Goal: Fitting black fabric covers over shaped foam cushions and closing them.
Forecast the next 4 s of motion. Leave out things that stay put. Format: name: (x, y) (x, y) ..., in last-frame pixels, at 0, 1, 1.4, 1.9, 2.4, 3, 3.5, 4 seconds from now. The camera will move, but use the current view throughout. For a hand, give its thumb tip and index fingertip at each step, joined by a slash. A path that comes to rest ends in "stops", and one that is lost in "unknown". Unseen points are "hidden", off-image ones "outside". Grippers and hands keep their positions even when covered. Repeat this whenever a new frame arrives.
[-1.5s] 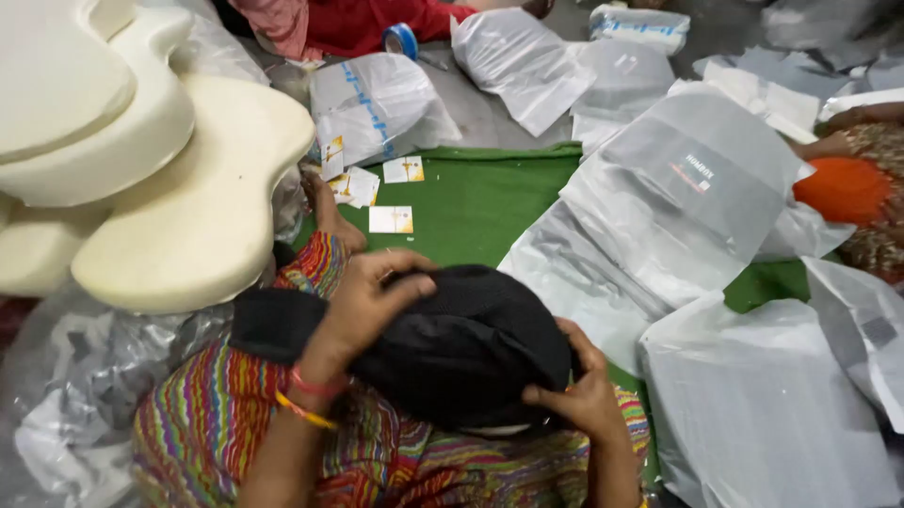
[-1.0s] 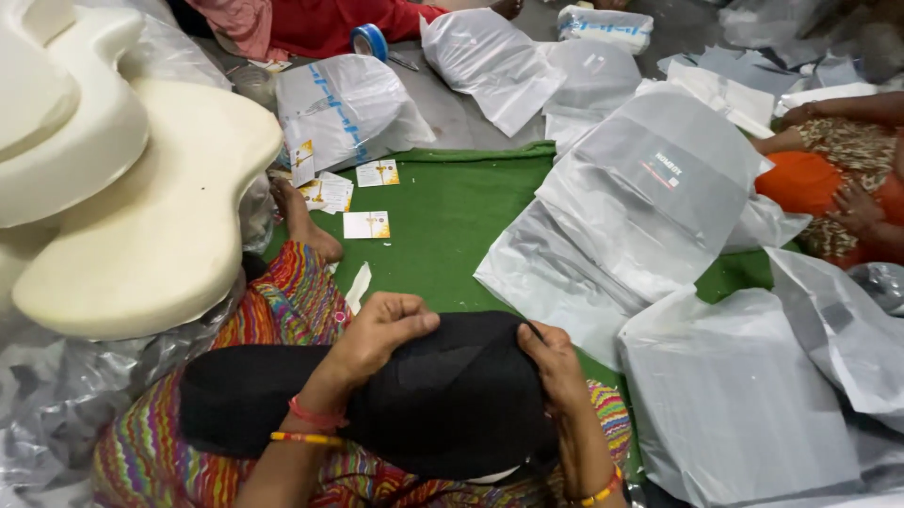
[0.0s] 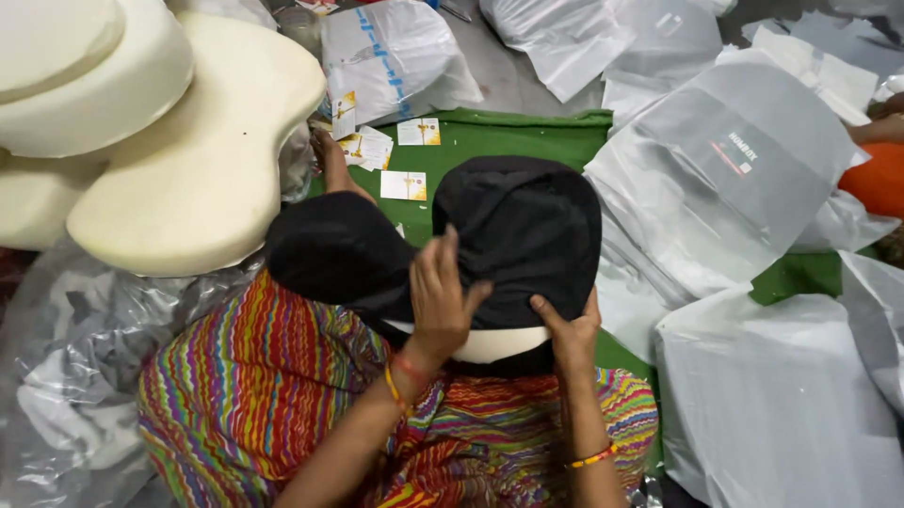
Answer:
foam cushion in black cover: (459, 268) (466, 326) (459, 282) (454, 283) (472, 310) (472, 314) (460, 314) (468, 319)
left hand: (487, 279)/(444, 237) (405, 305)/(364, 282) (400, 269)/(371, 214) (386, 275)/(353, 242) (456, 316)/(460, 284) (497, 310)/(495, 294) (494, 321)/(490, 320) (490, 330)/(490, 324)
right hand: (533, 298)/(565, 267) (488, 318)/(501, 287) (444, 309)/(458, 266) (437, 304)/(448, 264) (502, 315)/(542, 288) (527, 301)/(533, 289) (551, 278)/(554, 275) (554, 278)/(560, 281)

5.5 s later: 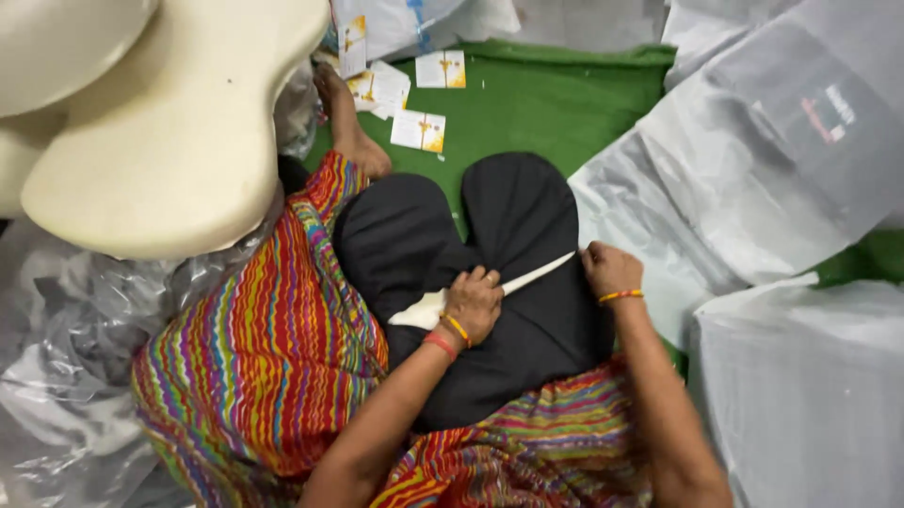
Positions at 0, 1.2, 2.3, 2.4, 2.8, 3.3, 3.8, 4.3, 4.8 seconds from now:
foam cushion in black cover: (483, 289) (472, 288) (486, 273) (483, 269) (500, 239) (513, 268) (510, 265) (499, 257) (500, 267)
left hand: (499, 304)/(498, 299) (500, 302)/(496, 296) (462, 251)/(459, 245) (488, 254)/(486, 250) (484, 336)/(491, 299) (450, 370)/(472, 351) (541, 263)/(532, 251) (531, 252)/(532, 245) (544, 264)/(537, 255)
right hand: (582, 247)/(590, 254) (590, 255)/(595, 268) (552, 260)/(557, 264) (577, 220)/(583, 225) (505, 285)/(519, 279) (506, 350)/(511, 338) (582, 205)/(589, 218) (540, 225)/(544, 237) (553, 202)/(545, 180)

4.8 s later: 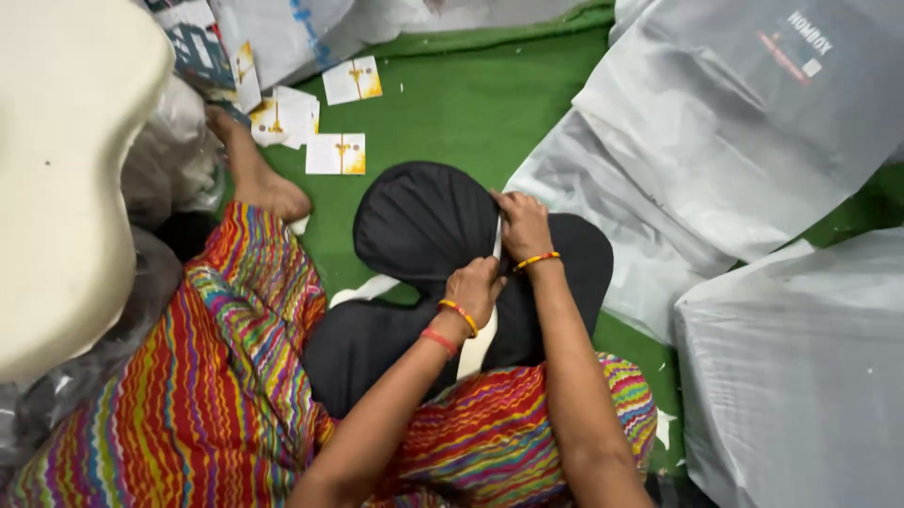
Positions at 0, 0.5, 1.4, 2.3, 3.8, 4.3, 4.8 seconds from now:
foam cushion in black cover: (459, 289) (461, 291) (464, 281) (468, 269) (487, 230) (463, 243) (386, 297)
left hand: (504, 280)/(496, 270) (497, 284)/(496, 260) (514, 300)/(504, 284) (499, 349)/(487, 336) (466, 332)/(470, 317) (365, 296)/(318, 292) (345, 346)/(306, 293)
right hand: (506, 211)/(493, 189) (510, 223)/(514, 225) (514, 250)/(517, 251) (508, 272)/(522, 269) (497, 265)/(512, 261) (425, 370)/(438, 361) (424, 303)/(478, 208)

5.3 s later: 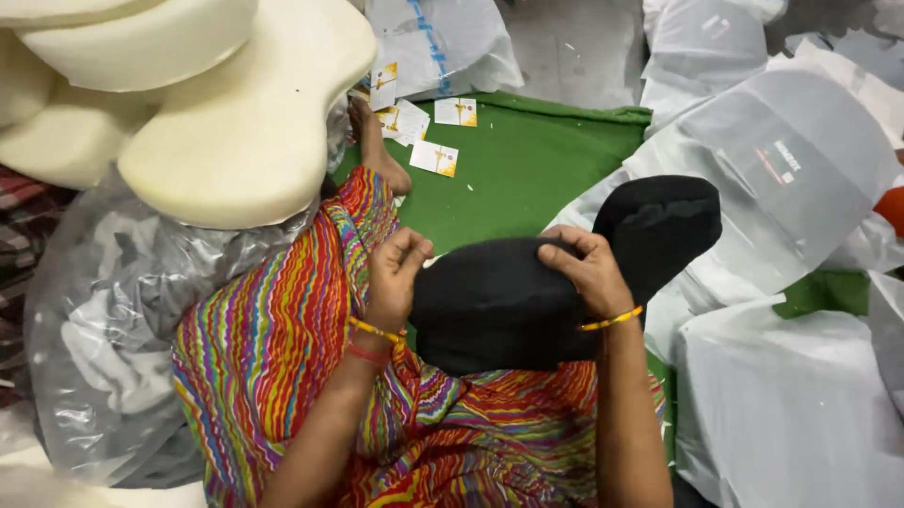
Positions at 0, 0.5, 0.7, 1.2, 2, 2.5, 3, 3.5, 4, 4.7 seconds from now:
foam cushion in black cover: (551, 289) (566, 294) (565, 297) (528, 294) (494, 304) (486, 244) (547, 196) (559, 204) (496, 297) (477, 304)
left hand: (426, 246)/(426, 257) (462, 274)/(450, 290) (447, 262)/(442, 286) (402, 200)/(389, 208) (498, 249)/(509, 275) (482, 257)/(448, 204) (486, 171)/(457, 140) (527, 251)/(449, 170) (426, 274)/(413, 264) (545, 327)/(502, 279)
right hand: (550, 244)/(537, 238) (542, 236)/(544, 258) (599, 257)/(558, 251) (693, 287)/(697, 255) (727, 344)/(659, 269) (560, 290)/(577, 270) (663, 358)/(679, 324) (651, 260)/(669, 231) (484, 330)/(482, 283) (519, 323)/(512, 294)

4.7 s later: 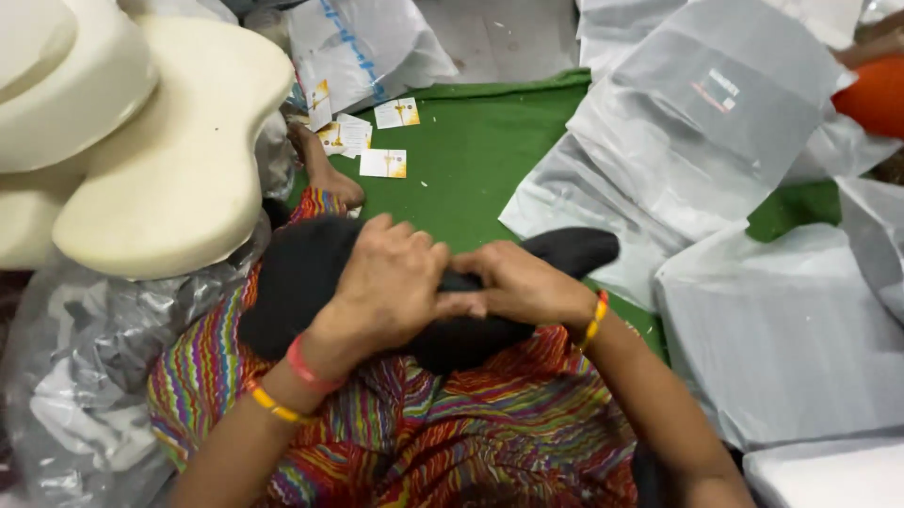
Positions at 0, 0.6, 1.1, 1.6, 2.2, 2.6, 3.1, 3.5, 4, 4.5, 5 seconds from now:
foam cushion in black cover: (417, 299) (459, 252) (439, 321) (485, 287) (495, 269) (482, 314) (498, 261) (486, 300) (452, 278) (483, 266) (480, 267)
left hand: (480, 307)/(433, 270) (465, 228)/(428, 174) (493, 388)/(476, 339) (490, 307)/(469, 273) (456, 266)/(445, 259) (450, 308)/(427, 286) (458, 266)/(436, 233) (538, 300)/(500, 274) (560, 246)/(523, 245) (459, 253)/(421, 232) (401, 275)/(380, 235)
right hand: (464, 309)/(455, 282) (537, 242)/(547, 199) (521, 377)/(510, 353) (502, 318)/(518, 280) (548, 273)/(571, 237) (540, 308)/(534, 313) (590, 240)/(591, 217) (583, 275)/(558, 279) (570, 229)/(580, 218) (612, 177)/(629, 206) (566, 212)/(600, 231)

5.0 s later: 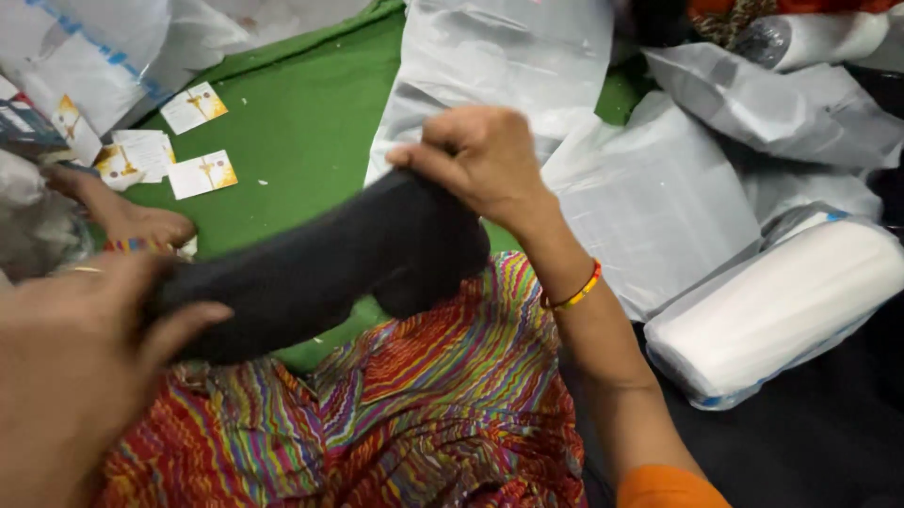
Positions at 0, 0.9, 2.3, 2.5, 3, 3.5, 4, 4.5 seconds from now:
foam cushion in black cover: (318, 268) (307, 279) (271, 202) (339, 251) (380, 266) (366, 249) (346, 250) (367, 234)
left hand: (222, 317)/(172, 278) (192, 281)/(191, 295) (123, 197)/outside (229, 273)/(187, 286) (244, 321)/(238, 331) (214, 315)/(221, 307) (185, 307)/(180, 313) (345, 305)/(312, 317)
right hand: (392, 169)/(443, 174) (210, 312)/(247, 273) unknown

